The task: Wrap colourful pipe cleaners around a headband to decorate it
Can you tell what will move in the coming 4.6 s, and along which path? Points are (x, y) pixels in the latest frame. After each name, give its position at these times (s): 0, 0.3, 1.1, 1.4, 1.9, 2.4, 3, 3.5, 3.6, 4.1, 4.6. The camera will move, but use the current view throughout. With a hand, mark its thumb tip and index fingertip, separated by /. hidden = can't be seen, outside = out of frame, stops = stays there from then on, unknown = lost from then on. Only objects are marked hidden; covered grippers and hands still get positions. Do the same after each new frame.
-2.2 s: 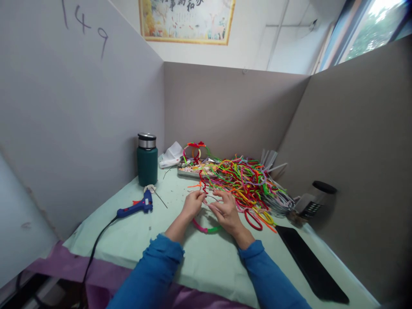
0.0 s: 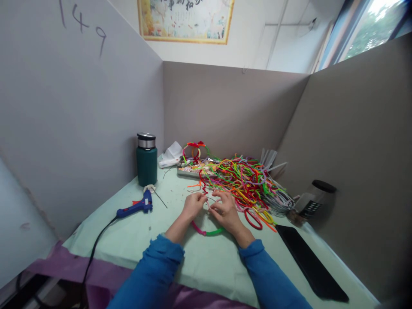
headband wrapped in pink and green: (208, 221) (208, 222) (208, 233) (208, 232) (209, 225) (208, 222) (209, 224) (210, 228) (210, 228) (210, 223) (208, 222)
pale pink pipe cleaner: (210, 200) (210, 200) (217, 207) (216, 207) (213, 202) (210, 201) (212, 204) (216, 205) (216, 205) (214, 202) (209, 202)
left hand: (206, 197)/(207, 202) (206, 197)/(208, 201) (215, 209)/(215, 213) (217, 207)/(214, 212) (213, 201)/(214, 205) (206, 198)/(208, 203) (208, 202)/(209, 203) (215, 206)/(212, 208) (214, 206)/(212, 207) (210, 200)/(210, 202) (204, 200)/(206, 204)
right hand: (211, 209)/(211, 209) (215, 204)/(213, 205) (218, 201)/(218, 205) (217, 203)/(217, 209) (218, 201)/(216, 206) (212, 207)/(211, 205) (217, 202)/(216, 205) (219, 201)/(220, 205) (217, 202)/(219, 207) (220, 199)/(217, 202) (211, 210)/(212, 206)

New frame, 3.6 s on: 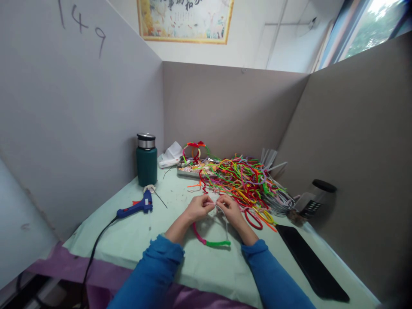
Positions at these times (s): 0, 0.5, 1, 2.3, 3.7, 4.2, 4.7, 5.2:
pale pink pipe cleaner: (216, 205) (214, 201) (210, 202) (219, 209) (210, 199) (210, 203) (215, 205) (214, 204)
left hand: (214, 206)/(212, 207) (210, 200)/(211, 202) (205, 200)/(207, 204) (218, 212)/(217, 217) (204, 198)/(205, 203) (208, 200)/(209, 204) (214, 205)/(214, 210) (213, 203)/(214, 205)
right hand: (217, 202)/(219, 207) (220, 199)/(217, 202) (211, 210)/(212, 205) (218, 199)/(220, 206) (215, 205)/(215, 205) (213, 207)/(210, 208) (218, 202)/(218, 206) (216, 203)/(216, 210)

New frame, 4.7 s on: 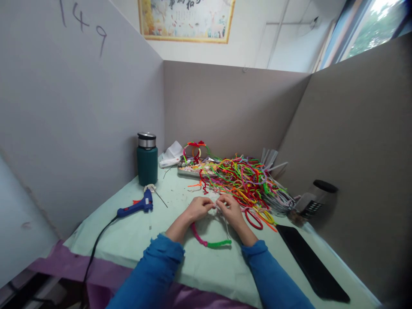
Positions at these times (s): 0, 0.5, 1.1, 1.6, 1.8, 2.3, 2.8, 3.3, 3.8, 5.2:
right hand: (218, 201)/(219, 205) (216, 203)/(216, 210) (212, 212)/(213, 208) (213, 210)/(212, 209) (215, 207)/(212, 208) (216, 204)/(217, 208) (216, 207)/(216, 210) (214, 207)/(212, 204) (213, 211)/(213, 209) (215, 203)/(214, 203)

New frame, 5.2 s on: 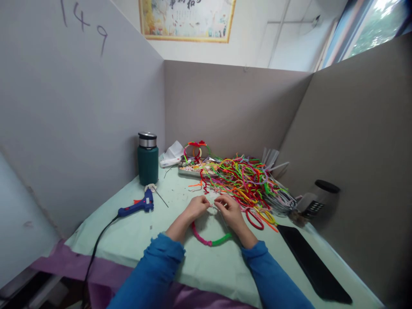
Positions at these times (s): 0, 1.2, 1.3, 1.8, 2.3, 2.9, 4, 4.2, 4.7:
headband wrapped in pink and green: (210, 227) (210, 227) (210, 227) (210, 228) (210, 219) (211, 216) (207, 217) (206, 219) (204, 223)
pale pink pipe cleaner: (212, 205) (212, 205) (210, 204) (211, 207) (213, 196) (217, 195) (212, 199) (211, 200) (208, 205)
left hand: (210, 204)/(209, 207) (208, 203)/(208, 206) (208, 203)/(208, 206) (209, 205)/(209, 207) (209, 195)/(210, 200) (207, 191)/(209, 199) unknown
right hand: (216, 202)/(215, 203) (216, 203)/(214, 203) (214, 205)/(213, 206) (213, 207)/(214, 211) (219, 197)/(219, 203) (221, 194)/(218, 202) (216, 201)/(211, 208) (214, 201)/(210, 211) (231, 195)/(231, 195)

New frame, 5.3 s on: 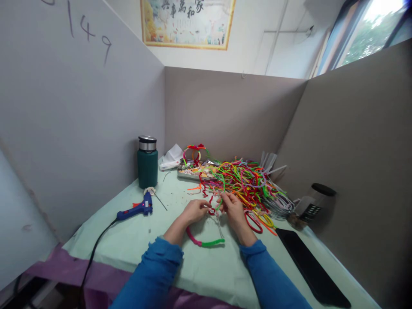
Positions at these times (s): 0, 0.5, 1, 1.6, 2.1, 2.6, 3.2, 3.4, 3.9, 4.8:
light green pipe cleaner: (222, 194) (216, 205) (212, 191) (216, 190) (207, 198) stops
red pipe cleaner: (211, 206) (211, 201) (219, 200) hidden hidden hidden hidden hidden hidden hidden
left hand: (209, 209)/(211, 209) (213, 213)/(213, 214) (210, 205)/(209, 209) (212, 211)/(211, 215) (213, 214)/(211, 218) (208, 196)/(210, 206) (215, 211)/(211, 215) (214, 212)/(211, 216) (213, 212)/(211, 213) (214, 213)/(209, 216)
right hand: (223, 193)/(222, 197) (218, 197)/(220, 203) (220, 207)/(219, 208) (214, 202)/(216, 207) (226, 199)/(225, 200) (237, 197)/(237, 198) (231, 201)/(230, 200) (229, 203)/(227, 204) (213, 209)/(217, 209) (222, 201)/(222, 203)

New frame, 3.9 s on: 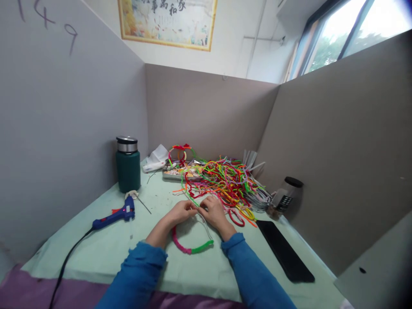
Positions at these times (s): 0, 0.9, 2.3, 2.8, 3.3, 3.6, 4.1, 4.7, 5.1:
lilac pipe cleaner: hidden hidden hidden (206, 201) (201, 198) (212, 193) (200, 192) (203, 195) (202, 191)
left hand: (198, 211)/(196, 212) (199, 212)/(195, 216) (198, 214)/(196, 217) (199, 209)/(195, 217) (197, 199)/(195, 214) (200, 207)/(195, 216) (200, 206)/(197, 210) (188, 197)/(181, 202) (183, 192)/(176, 198)
right hand: (199, 208)/(202, 208) (207, 199)/(207, 202) (216, 189)/(215, 188) (217, 192)/(213, 191) (203, 199)/(204, 204) (211, 191)/(211, 193) (200, 195)/(200, 196) (223, 188)/(223, 190) (220, 189)/(220, 190)

